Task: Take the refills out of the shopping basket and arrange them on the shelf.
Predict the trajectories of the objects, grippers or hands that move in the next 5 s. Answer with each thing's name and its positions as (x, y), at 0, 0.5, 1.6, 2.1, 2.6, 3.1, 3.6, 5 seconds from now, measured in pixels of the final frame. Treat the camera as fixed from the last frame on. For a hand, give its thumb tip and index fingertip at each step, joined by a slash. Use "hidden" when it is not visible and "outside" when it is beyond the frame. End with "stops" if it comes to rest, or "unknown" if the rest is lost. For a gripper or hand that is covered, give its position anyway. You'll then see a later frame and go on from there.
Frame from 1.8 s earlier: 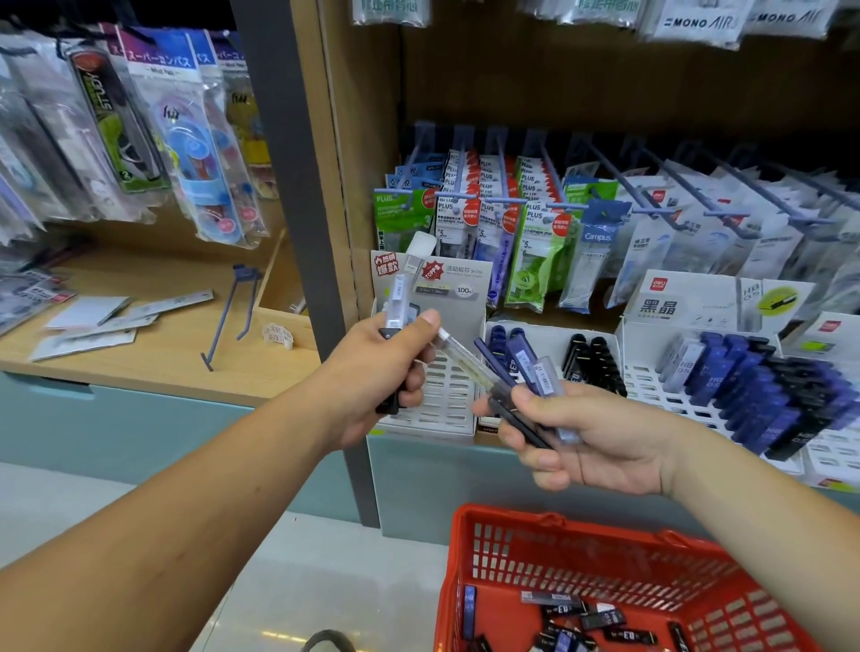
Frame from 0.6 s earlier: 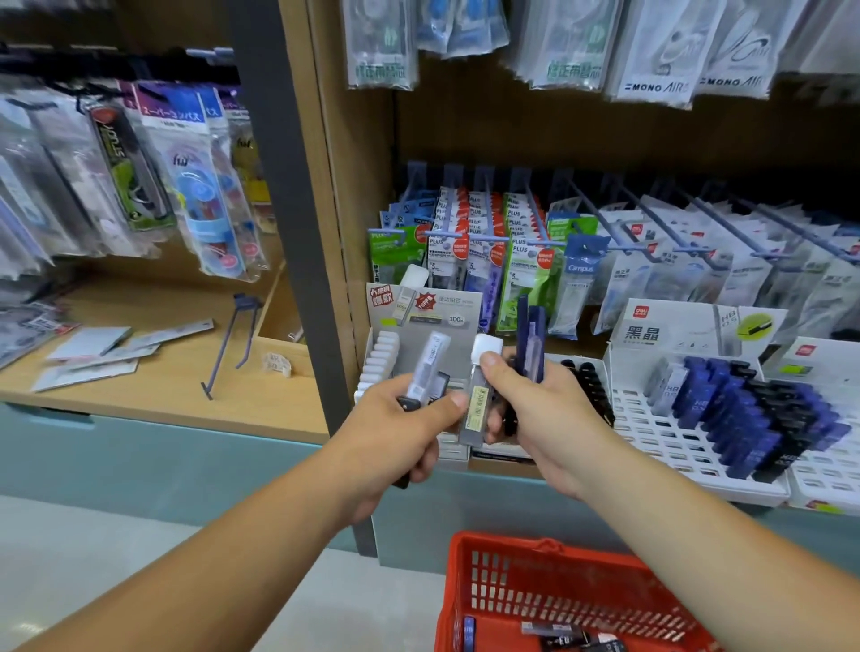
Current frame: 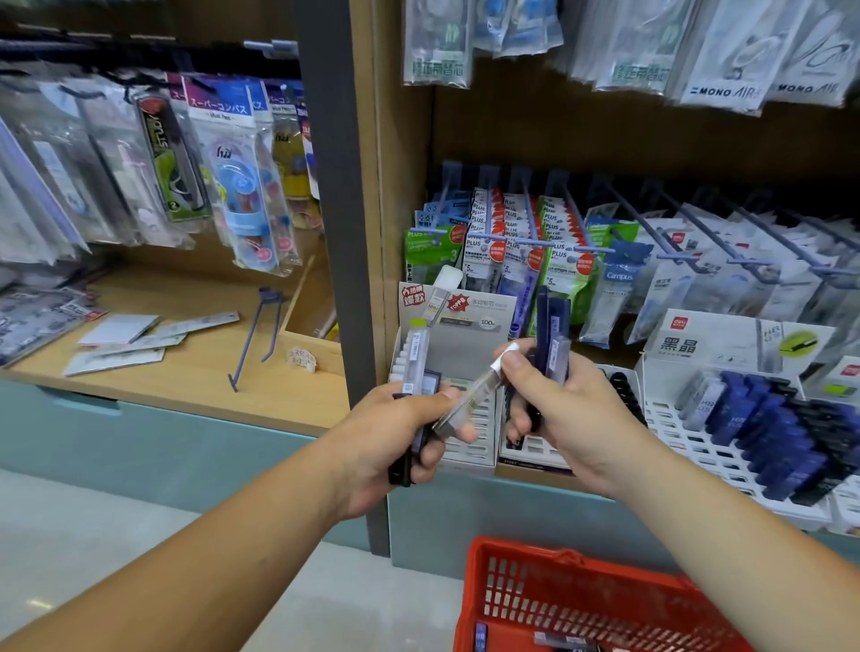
white-capped grey lead refill case: (477, 391) (481, 378) (442, 358) stops
bunch of black, blue and clear refill cases: (413, 401) (401, 397) (376, 416) (377, 423) (380, 420) (424, 369) (511, 368) (558, 402)
bunch of mostly blue refill cases: (550, 350) (531, 335) (445, 331) (442, 327) (439, 329) (524, 385) (601, 426) (630, 430)
left hand: (461, 393)/(465, 408) (445, 387)/(451, 399) (420, 409)/(419, 434) (421, 414)/(416, 439) (424, 412)/(421, 436) (467, 361)/(458, 389) (558, 367)/(543, 396) (604, 410)/(587, 436)
right hand: (500, 353)/(497, 358) (499, 351)/(501, 348) (457, 351)/(441, 326) (444, 352)/(444, 326) (451, 349)/(438, 335) (493, 411)/(476, 420) (576, 398)/(562, 428) (599, 409)/(583, 426)

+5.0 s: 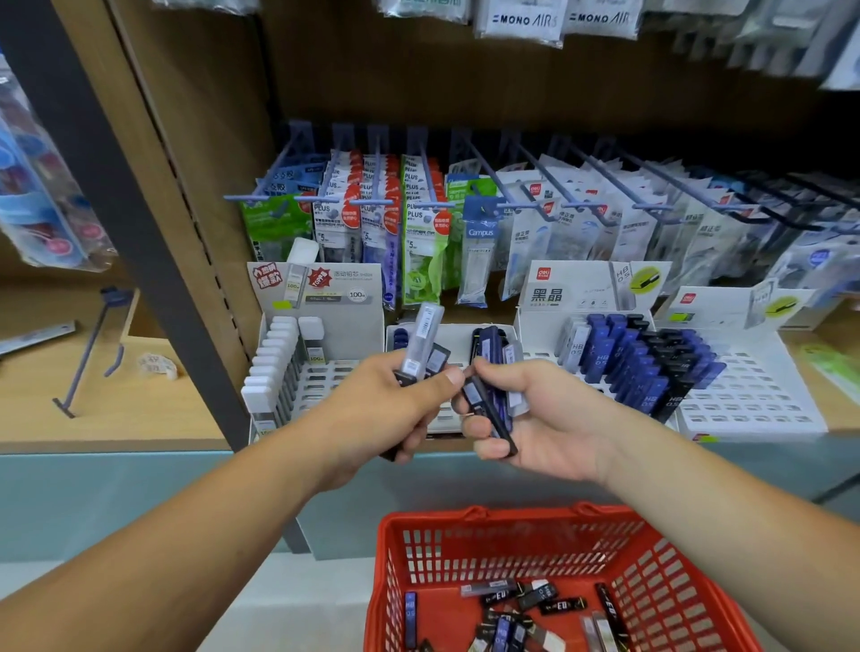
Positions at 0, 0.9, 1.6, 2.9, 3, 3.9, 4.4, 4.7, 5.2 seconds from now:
bunch of black, blue and clear refill cases: (417, 371) (442, 417) (417, 415) (546, 380) (546, 379) (528, 333) (554, 368) (544, 375) (544, 373)
bunch of mostly blue refill cases: (494, 386) (495, 360) (529, 345) (674, 392) (669, 393) (706, 390) (731, 351) (693, 329) (649, 346)
blue lead refill case: hidden hidden hidden hidden hidden (612, 347) (629, 358) (625, 361) (619, 370)
left hand: (464, 371)/(445, 401) (501, 431)/(498, 440) (463, 401)/(477, 408) (589, 384)/(586, 388) (586, 384)/(590, 378) (564, 332)/(569, 336) (599, 349)/(590, 362) (577, 380)/(582, 378) (575, 381)/(580, 380)
right hand: (465, 370)/(452, 390) (445, 383)/(463, 385) (485, 343)/(488, 356) (629, 373)/(616, 384) (623, 378)/(608, 391) (652, 382)/(640, 364) (677, 346)/(674, 340) (653, 342)/(662, 344) (637, 358)/(656, 363)

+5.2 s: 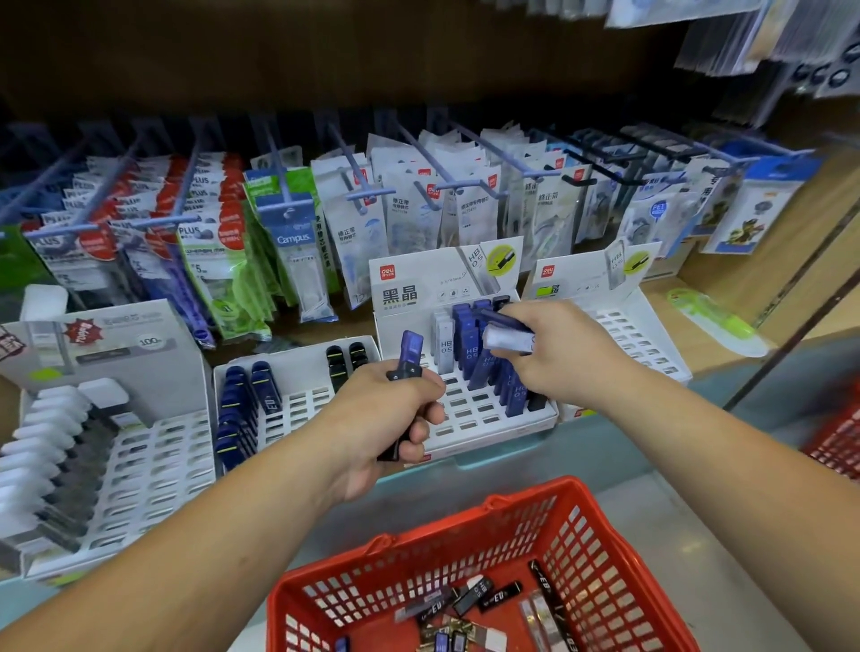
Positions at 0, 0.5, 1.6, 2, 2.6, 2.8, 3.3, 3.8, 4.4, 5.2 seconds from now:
bunch of black, blue and clear refill cases: (402, 387) (393, 353) (407, 351) (422, 363) (391, 381) (404, 394) (397, 408) (400, 398) (383, 363) (401, 389)
bunch of mostly blue refill cases: (508, 333) (488, 335) (523, 362) (526, 432) (566, 349) (565, 334) (524, 342) (512, 346) (549, 403) (542, 358)
blue lead refill case: hidden hidden hidden (481, 410) (472, 354) (483, 363) (483, 368) (480, 374) (478, 387) hidden
clear lead refill case: hidden hidden (430, 361) (435, 359) (405, 384) (415, 396) (408, 417) (410, 407) (396, 355) (418, 374)
clear lead refill case: hidden hidden hidden hidden hidden hidden hidden hidden (462, 367) (496, 346)
left hand: (436, 390)/(441, 387) (433, 339)/(432, 356) (441, 344)/(435, 358) (469, 371)/(453, 388) (429, 373)/(432, 371) (443, 381)/(440, 388) (433, 411)/(427, 398) (433, 405)/(431, 391) (433, 344)/(423, 373) (449, 376)/(454, 377)
right hand: (501, 347)/(514, 353) (469, 356)/(484, 352) (473, 359)/(476, 380) (471, 428)/(457, 450) (521, 338)/(503, 328) (525, 328)/(520, 332) (497, 352)/(490, 346) (483, 357)/(494, 362) (482, 334)/(478, 373) (496, 329)/(507, 338)

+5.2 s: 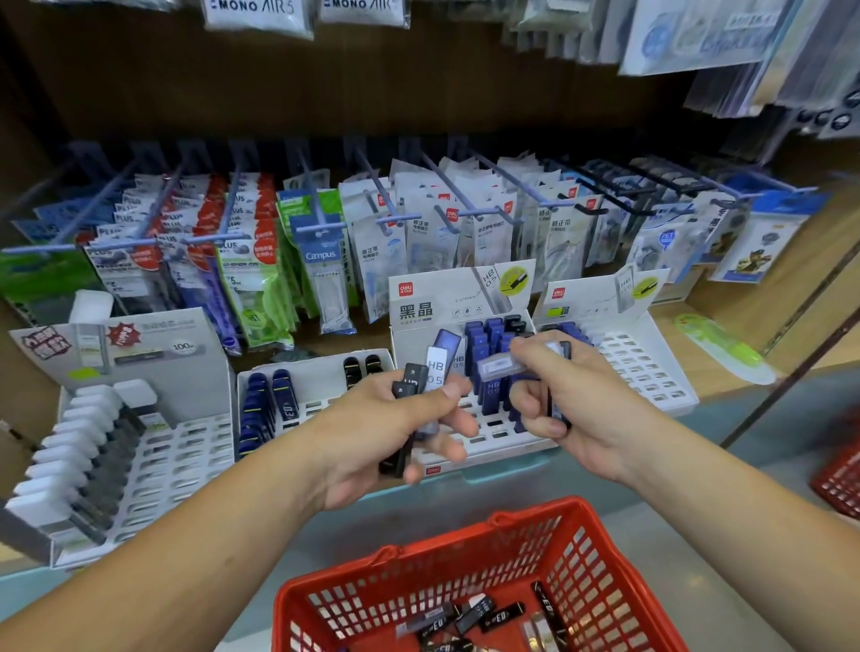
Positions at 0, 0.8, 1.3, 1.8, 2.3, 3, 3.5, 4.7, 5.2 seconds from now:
bunch of black, blue and clear refill cases: (417, 401) (423, 404) (416, 398) (416, 405) (426, 407) (397, 417) (388, 400) hidden hidden
bunch of mostly blue refill cases: (552, 376) (544, 378) (564, 346) (545, 373) (527, 378) (506, 339) (482, 349) (646, 309) (640, 329)
blue lead refill case: hidden (469, 392) (481, 380) (497, 401) stops
clear lead refill case: (433, 387) (441, 377) (438, 381) (436, 386) (448, 391) (457, 359) (462, 374) hidden hidden
clear lead refill case: (508, 363) (537, 366) hidden hidden hidden hidden hidden (618, 339) (619, 348)
black lead refill case: hidden hidden hidden hidden hidden (404, 409) (405, 388) (610, 337) (599, 349)
left hand: (463, 390)/(467, 392) (473, 388)/(479, 393) (458, 392)/(463, 393) (459, 405)/(455, 415) (468, 410)/(458, 415) (414, 395)/(416, 405) (413, 378)/(408, 390) (598, 324)/(588, 315) (586, 338)/(582, 330)
right hand: (509, 347)/(518, 356) (497, 337)/(472, 356) (510, 333)/(512, 357) (502, 386)/(509, 378) (498, 387)/(498, 376) (468, 354)/(472, 345) (460, 356)/(457, 353) (617, 323)/(618, 319) (610, 339)/(611, 335)

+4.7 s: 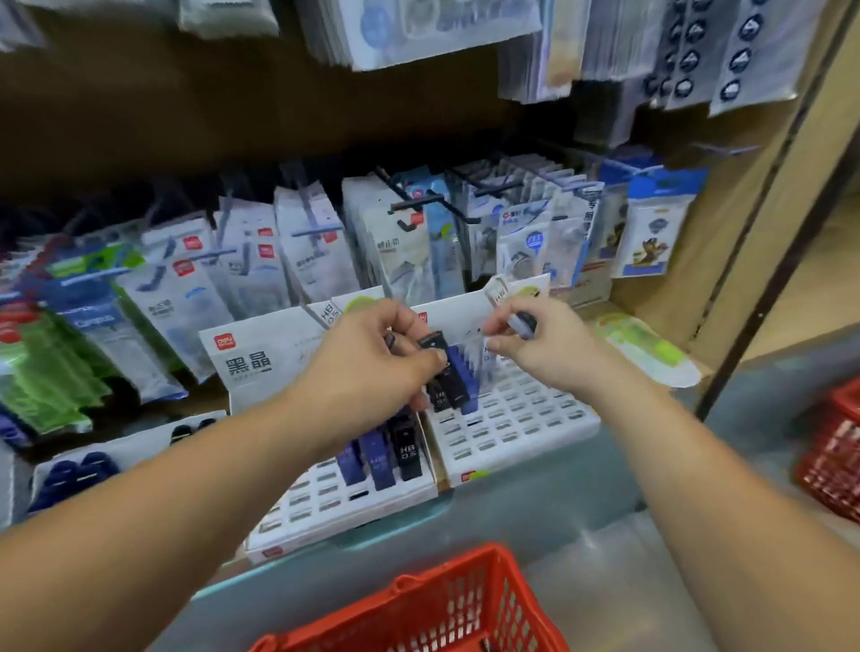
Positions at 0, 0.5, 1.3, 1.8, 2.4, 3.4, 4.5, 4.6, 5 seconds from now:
bunch of mostly blue refill cases: (521, 324) (520, 347) (555, 370) (540, 370) hidden hidden hidden hidden hidden
clear lead refill case: hidden hidden (543, 363) (518, 366) (498, 365) (489, 389) hidden hidden hidden
black lead refill case: (445, 370) (452, 381) (447, 398) stops
black lead refill case: hidden hidden hidden hidden (561, 380) (560, 361) (468, 376) (459, 391) (450, 408)
black lead refill case: (388, 339) hidden hidden (426, 327) (437, 312) (470, 342) (391, 372) (394, 373) (416, 387)
left hand: (437, 355)/(423, 346) (444, 369)/(438, 360) (449, 392)/(448, 381) (468, 323)/(466, 348) (485, 327)/(481, 334) (494, 377)/(492, 366) (397, 318)/(416, 356) (394, 317)/(403, 357) (407, 367)/(413, 375)
right hand: (493, 343)/(492, 339) (492, 362)/(487, 358) (522, 306)/(504, 352) (502, 356)/(480, 370) (513, 368)/(524, 369) (545, 329)/(518, 347) (478, 361)/(476, 353) (470, 378)/(466, 368) (457, 394)/(451, 390)

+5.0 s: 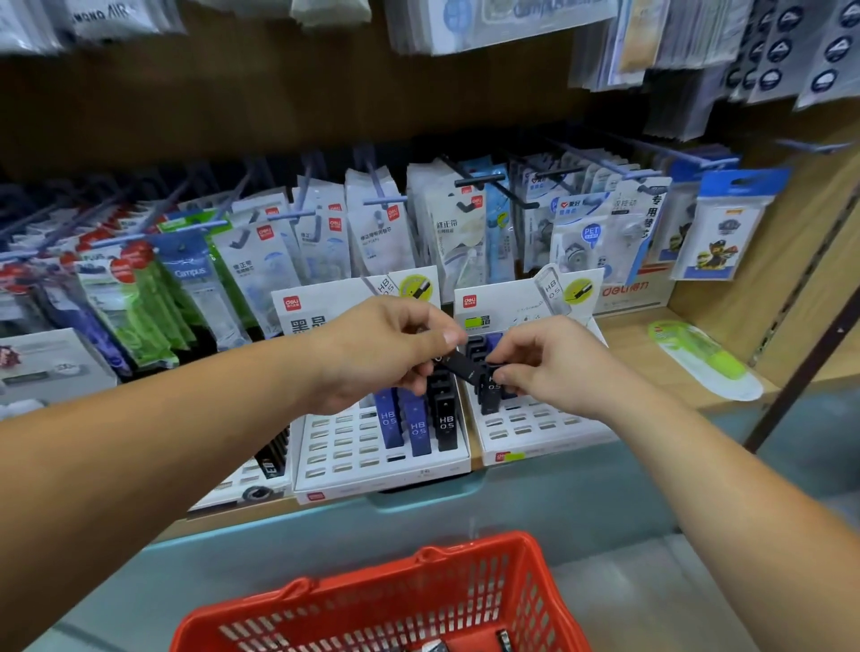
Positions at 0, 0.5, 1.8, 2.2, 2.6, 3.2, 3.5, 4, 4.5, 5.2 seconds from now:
black lead refill case: (458, 363) (477, 371) (485, 384) (485, 384) hidden hidden hidden hidden hidden hidden
left hand: (453, 339)/(458, 348) (470, 364)/(477, 345) (347, 644)/(353, 604) outside outside outside outside outside outside outside
right hand: (498, 376)/(492, 371) (505, 379)/(520, 362) outside/(457, 622) outside outside outside outside outside outside outside

